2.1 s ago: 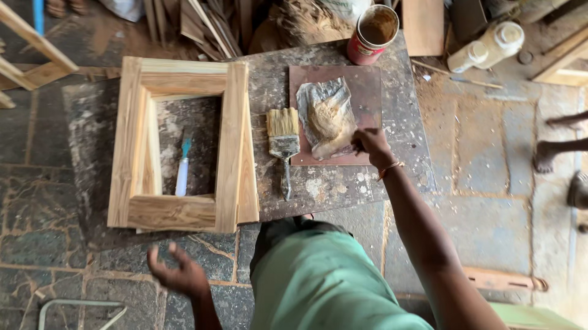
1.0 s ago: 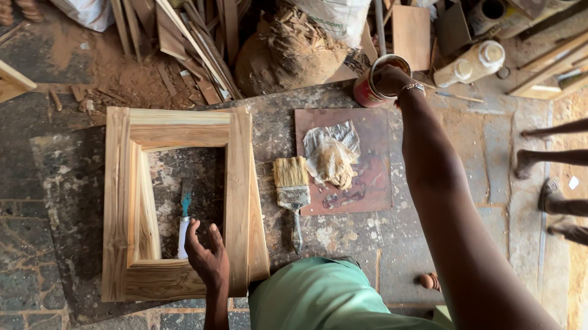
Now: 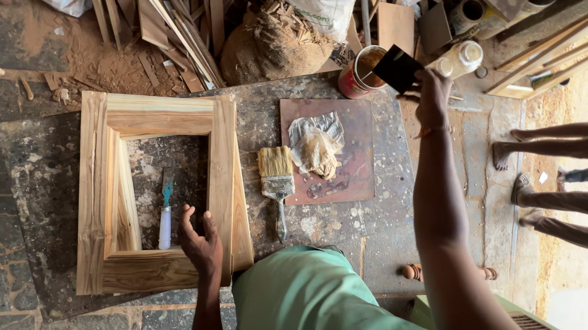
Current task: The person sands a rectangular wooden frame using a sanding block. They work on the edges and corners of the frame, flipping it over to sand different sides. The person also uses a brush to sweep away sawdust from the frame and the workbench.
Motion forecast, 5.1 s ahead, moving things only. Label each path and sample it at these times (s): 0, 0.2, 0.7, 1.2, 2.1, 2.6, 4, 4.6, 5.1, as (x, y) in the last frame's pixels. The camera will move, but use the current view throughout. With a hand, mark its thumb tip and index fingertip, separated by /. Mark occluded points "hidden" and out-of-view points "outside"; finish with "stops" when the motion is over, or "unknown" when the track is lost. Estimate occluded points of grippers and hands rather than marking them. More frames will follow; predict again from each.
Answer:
black flat scraper blade: (398, 69) (400, 100) (359, 163) (332, 175) (333, 177) (343, 189) (356, 175) (353, 177) (346, 190)
left hand: (207, 213)/(192, 208) (225, 212)/(209, 204) (298, 209)/(293, 192) (299, 213)/(296, 199) (302, 215)/(299, 201) stops
right hand: (418, 71)/(411, 70) (414, 107)/(408, 103) (365, 168)/(364, 157) (339, 182)/(327, 174) (330, 173)/(326, 178) (348, 199)/(336, 191) (357, 169)/(355, 175) (353, 173)/(348, 171) (354, 187)/(345, 184)

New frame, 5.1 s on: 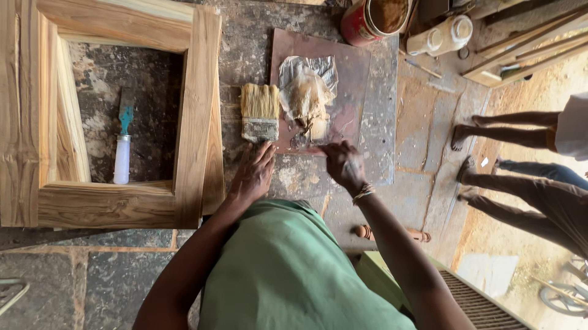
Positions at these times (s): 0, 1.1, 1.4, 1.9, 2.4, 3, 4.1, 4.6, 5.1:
black flat scraper blade: (322, 146) (321, 139) (315, 137) (314, 132) (311, 137) (248, 159) (64, 194) (48, 287) (25, 286)
rectangular wooden frame: (108, 110) (108, 110) (108, 110) (108, 110) (108, 110) (108, 110) (108, 110) (108, 110) (160, 126)
left hand: (274, 171)/(272, 158) (273, 170)/(272, 158) (271, 169)/(271, 155) (266, 165)/(265, 153) (213, 194)/(209, 188) (99, 255)/(90, 250) outside (64, 119)/(88, 110) (111, 122)/(140, 130)
right hand: (330, 144)/(322, 140) (327, 145)/(319, 138) (307, 143)/(304, 142) (318, 141)/(307, 134) (318, 139)/(309, 127) (254, 157)/(247, 146) (65, 199)/(78, 165) (38, 296)/(86, 268) (20, 296)/(65, 279)

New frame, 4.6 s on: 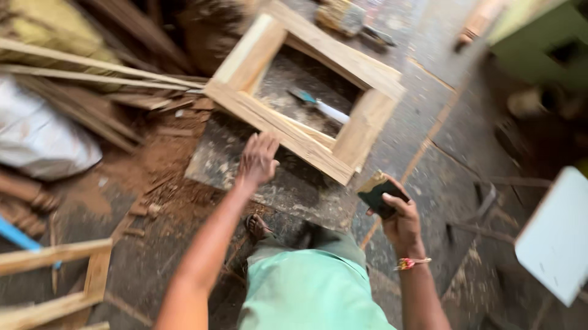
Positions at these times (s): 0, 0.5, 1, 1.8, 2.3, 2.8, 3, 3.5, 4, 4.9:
black flat scraper blade: (383, 195) (372, 222) (357, 186) (310, 176) (348, 179) (357, 198) (349, 184) (303, 170) (303, 169) (292, 177)
left hand: (275, 157)/(278, 135) (283, 147)/(296, 133) (281, 71)/(264, 47) (274, 88)/(256, 52) (271, 90)/(256, 56) (270, 90)/(252, 57) (269, 90)/(252, 57) (271, 89)/(254, 51) (274, 88)/(257, 51) (279, 86)/(258, 51)
right hand: (388, 195)/(382, 176) (378, 223)/(379, 205) (357, 190)/(364, 174) (311, 183)/(309, 173) (346, 190)/(340, 175) (360, 200)/(353, 188) (352, 188)/(350, 183) (307, 188)/(299, 162) (302, 168)/(300, 159) (298, 191)/(291, 168)

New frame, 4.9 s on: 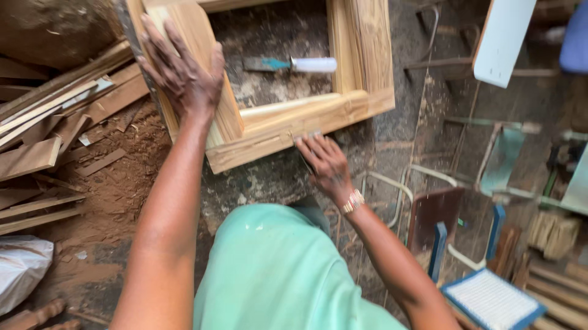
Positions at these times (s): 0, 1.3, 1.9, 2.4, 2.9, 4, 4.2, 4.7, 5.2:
black flat scraper blade: (309, 147) (282, 153) (303, 135) (265, 157) (304, 149) (247, 167) (323, 142) (332, 145) (338, 137)
rectangular wooden frame: (265, 50) (264, 54) (264, 54) (264, 56) (261, 55) (258, 54) (255, 55) (251, 52) (244, 55)
left hand: (219, 43)/(158, 10) (217, 43)/(155, 12) (215, 42)/(152, 12) (216, 41)/(152, 13) (213, 43)/(150, 11) (209, 49)/(148, 10) (207, 52)/(149, 13) (203, 54)/(144, 15) (195, 62)/(137, 24)
right hand: (323, 156)/(302, 138) (292, 163)/(274, 143) (302, 135)/(300, 124) (267, 166)/(253, 148) (311, 154)/(295, 141) (250, 176)/(240, 159) (324, 150)/(312, 135) (341, 142)/(330, 136) (341, 147)/(330, 132)

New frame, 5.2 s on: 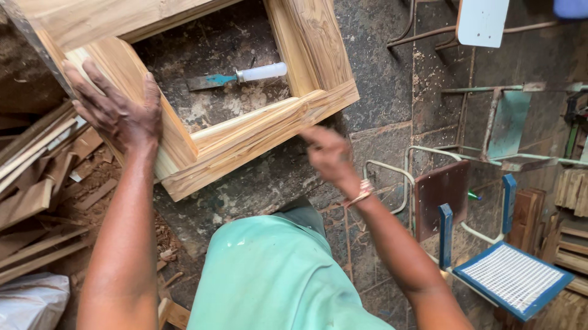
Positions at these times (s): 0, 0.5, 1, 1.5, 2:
black flat scraper blade: (309, 136) (344, 100) (353, 100) (334, 96) (346, 92)
left hand: (148, 85)/(77, 60) (138, 93)/(70, 73) (132, 100)/(75, 78) stops
right hand: (314, 146)/(299, 132) (344, 105)/(333, 99) (357, 95)/(344, 96) (336, 110)/(325, 97) (352, 95)/(338, 85)

